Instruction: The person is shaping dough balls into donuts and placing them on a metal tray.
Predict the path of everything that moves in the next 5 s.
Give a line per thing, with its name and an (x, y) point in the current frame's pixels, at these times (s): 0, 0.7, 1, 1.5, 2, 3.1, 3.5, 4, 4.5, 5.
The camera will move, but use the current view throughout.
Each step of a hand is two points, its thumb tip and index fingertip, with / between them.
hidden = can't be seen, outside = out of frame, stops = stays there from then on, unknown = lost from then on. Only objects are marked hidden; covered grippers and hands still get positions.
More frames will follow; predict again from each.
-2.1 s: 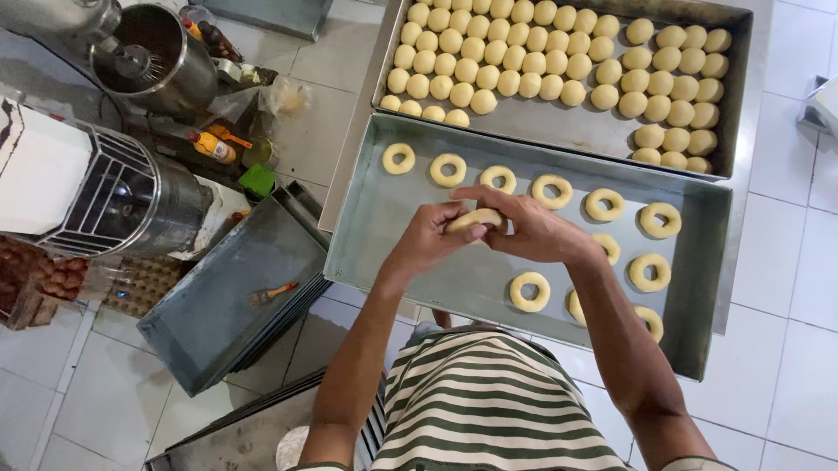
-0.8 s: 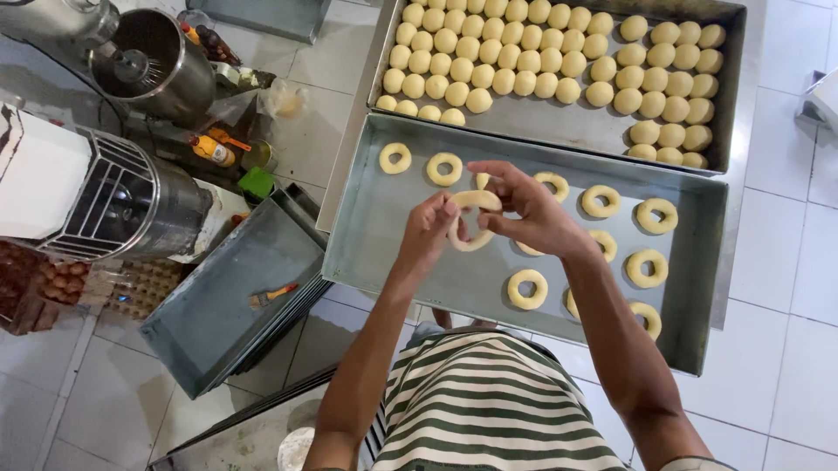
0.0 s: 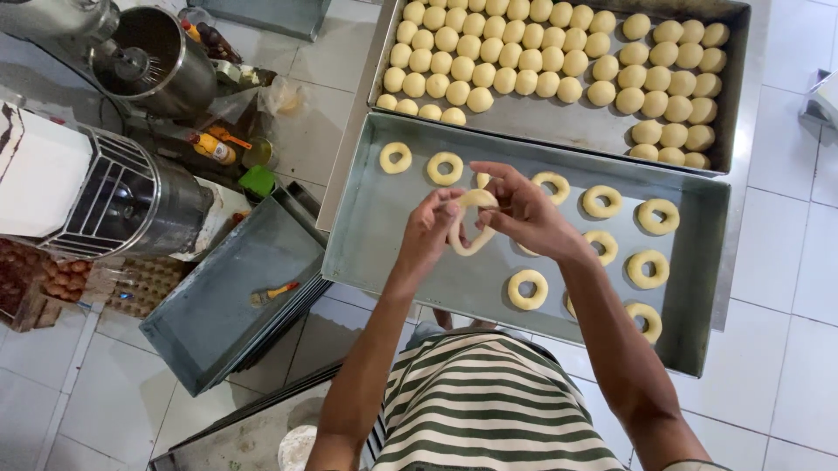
left hand: (456, 205)/(465, 196) (464, 217)/(459, 224) (480, 226)/(477, 221) (441, 200)/(469, 208) (481, 221)/(467, 229) (476, 213)/(476, 197) (473, 212)/(466, 214) (482, 218)/(473, 220) (468, 199)/(475, 193) (462, 181)/(484, 201)
right hand: (481, 217)/(473, 168) (478, 226)/(481, 220) (480, 236)/(470, 213) (481, 224)/(470, 169) (483, 231)/(468, 176) (490, 227)/(474, 175) (492, 225)/(479, 176) (488, 233)/(469, 173) (483, 226)/(472, 174) (497, 217)/(486, 210)

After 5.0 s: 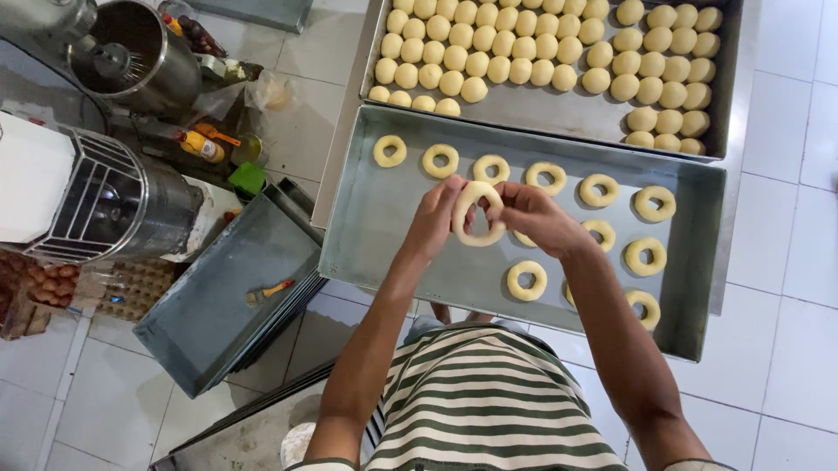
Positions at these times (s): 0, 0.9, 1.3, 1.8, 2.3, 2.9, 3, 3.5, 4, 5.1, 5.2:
pale yellow dough piece: (473, 89) (473, 89) (473, 89) (473, 89) (473, 89) (473, 89) (473, 89) (486, 86) (497, 87) (498, 194) (494, 206)
left hand: (454, 177)/(476, 195) (457, 192)/(468, 206) (459, 191)/(469, 207) (450, 190)/(456, 197) (451, 191)/(458, 202) (443, 196)/(451, 203) (437, 199)/(447, 202) (418, 202)/(435, 202) (421, 198)/(438, 201) (482, 212)/(475, 190) (480, 219)/(477, 196)
right hand: (490, 212)/(480, 205) (495, 219)/(488, 214) (494, 219)/(489, 218) (493, 212)/(480, 203) (492, 210)/(479, 204) (498, 130)/(501, 136) (498, 111)/(497, 112) (484, 90)/(497, 98) (501, 90)/(516, 83) (504, 201)/(515, 192) (499, 214)/(508, 202)

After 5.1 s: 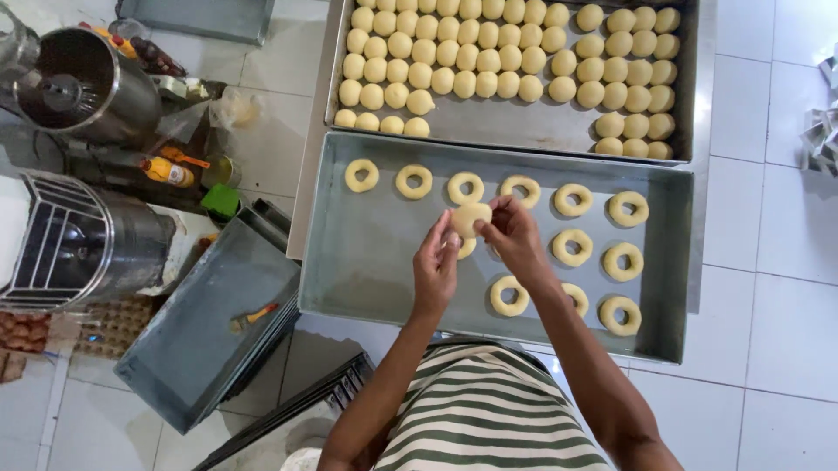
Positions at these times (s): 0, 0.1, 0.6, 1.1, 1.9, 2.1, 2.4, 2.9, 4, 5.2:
pale yellow dough piece: (470, 218) (467, 231) (454, 259) (458, 264) (463, 266) (463, 266) (462, 266) stops
left hand: (457, 236)/(448, 212) (455, 244)/(450, 219) (453, 269)/(442, 246) (456, 274)/(442, 245) (463, 275)/(459, 258) (462, 273)/(460, 258) (462, 273)/(460, 258) (463, 271)/(456, 263) (453, 262)/(458, 267) (452, 271)/(447, 280)
right hand: (478, 222)/(488, 211) (474, 235)/(482, 222) (466, 268)/(466, 245) (465, 275)/(464, 260) (472, 276)/(470, 262) (470, 277)/(468, 259) (469, 277)/(469, 263) (472, 278)/(469, 275) (464, 276)/(456, 242) (470, 272)/(459, 241)

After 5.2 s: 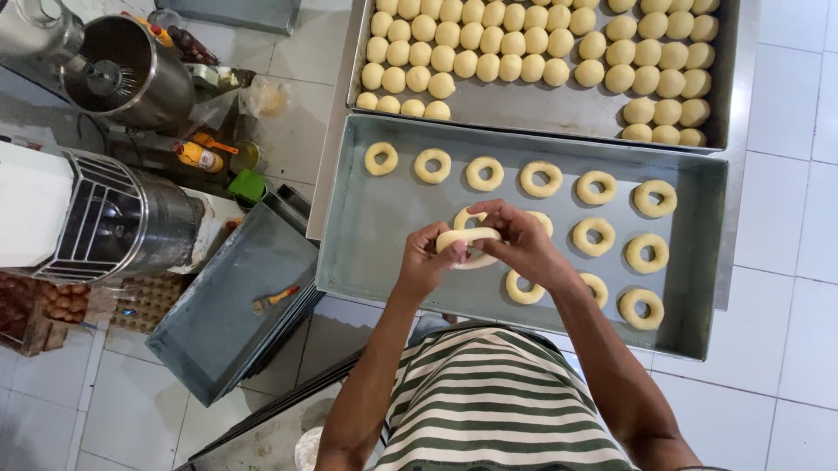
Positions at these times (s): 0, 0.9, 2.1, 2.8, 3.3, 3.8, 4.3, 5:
left hand: (460, 243)/(456, 253) (468, 250)/(467, 245) (466, 243)/(461, 247) (471, 246)/(466, 244) (479, 249)/(484, 224) (454, 230)/(469, 234) (459, 246)/(451, 252) (479, 249)/(468, 248)
right hand: (478, 244)/(468, 213) (482, 245)/(468, 215) (476, 251)/(467, 216) (477, 256)/(463, 222) (475, 263)/(457, 227) (476, 251)/(461, 217) (482, 251)/(462, 218) (478, 253)/(464, 211)

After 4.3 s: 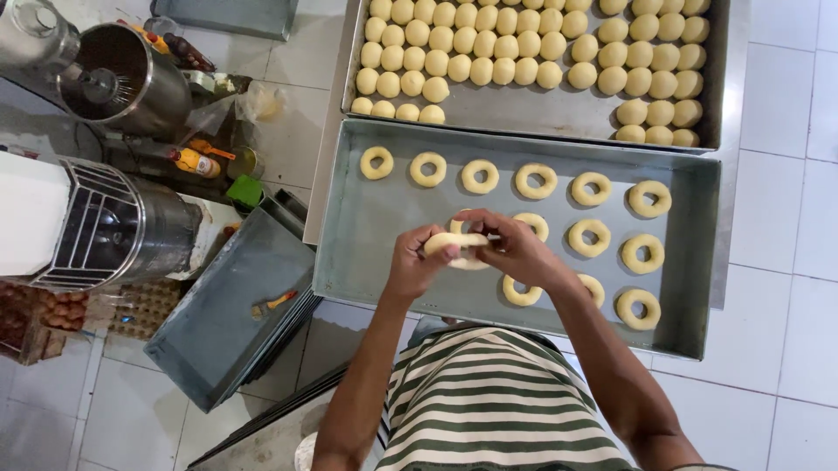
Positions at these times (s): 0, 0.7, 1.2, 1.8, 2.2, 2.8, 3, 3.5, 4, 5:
left hand: (455, 247)/(447, 253) (474, 251)/(464, 249) (478, 254)/(476, 247) (446, 236)/(455, 238) (466, 248)/(458, 244) (477, 250)/(475, 233) (470, 244)/(462, 248) (478, 250)/(479, 235) (459, 247)/(459, 252) (420, 223)/(460, 237)
right hand: (478, 253)/(457, 220) (474, 254)/(459, 212) (470, 265)/(448, 227) (475, 239)/(462, 207) (470, 252)/(456, 211) (474, 257)/(451, 217) (474, 249)/(459, 210) (469, 261)/(450, 220) (483, 236)/(468, 201) (496, 225)/(479, 236)

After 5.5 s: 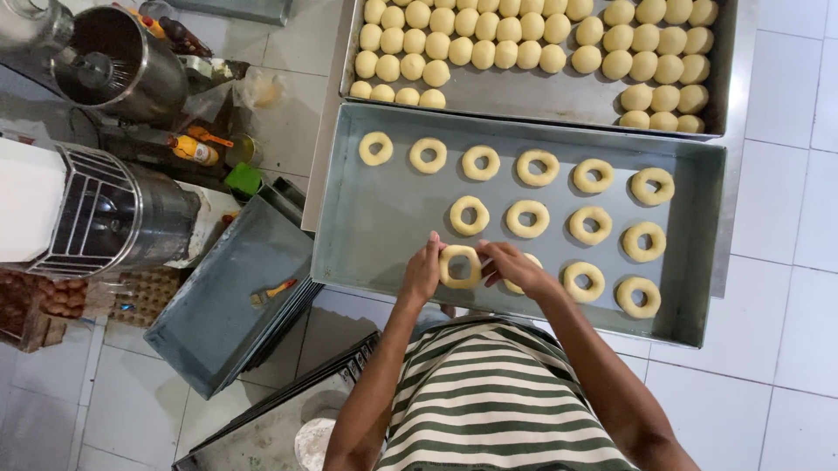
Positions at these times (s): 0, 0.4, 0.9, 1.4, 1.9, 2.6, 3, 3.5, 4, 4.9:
pale yellow dough ball: (432, 99) (432, 99) (432, 99) (432, 99) (432, 99) (432, 99) (441, 96) (496, 85) (480, 207) (465, 224)
left hand: (433, 235)/(450, 255) (440, 240)/(449, 250) (446, 242)/(447, 257) (446, 243)/(446, 239) (443, 240)/(442, 254) (436, 242)/(439, 238) (434, 235)/(437, 231) (450, 238)/(450, 228) (475, 227)/(472, 207) (462, 238)/(456, 212)
right hand: (484, 243)/(475, 254) (481, 264)/(474, 266) (485, 261)/(473, 252) (479, 253)/(469, 244) (480, 212)/(477, 214) (454, 103)/(462, 108) (441, 104)/(454, 96) (502, 92)/(508, 77) (488, 218)/(483, 200) (473, 239)/(472, 223)

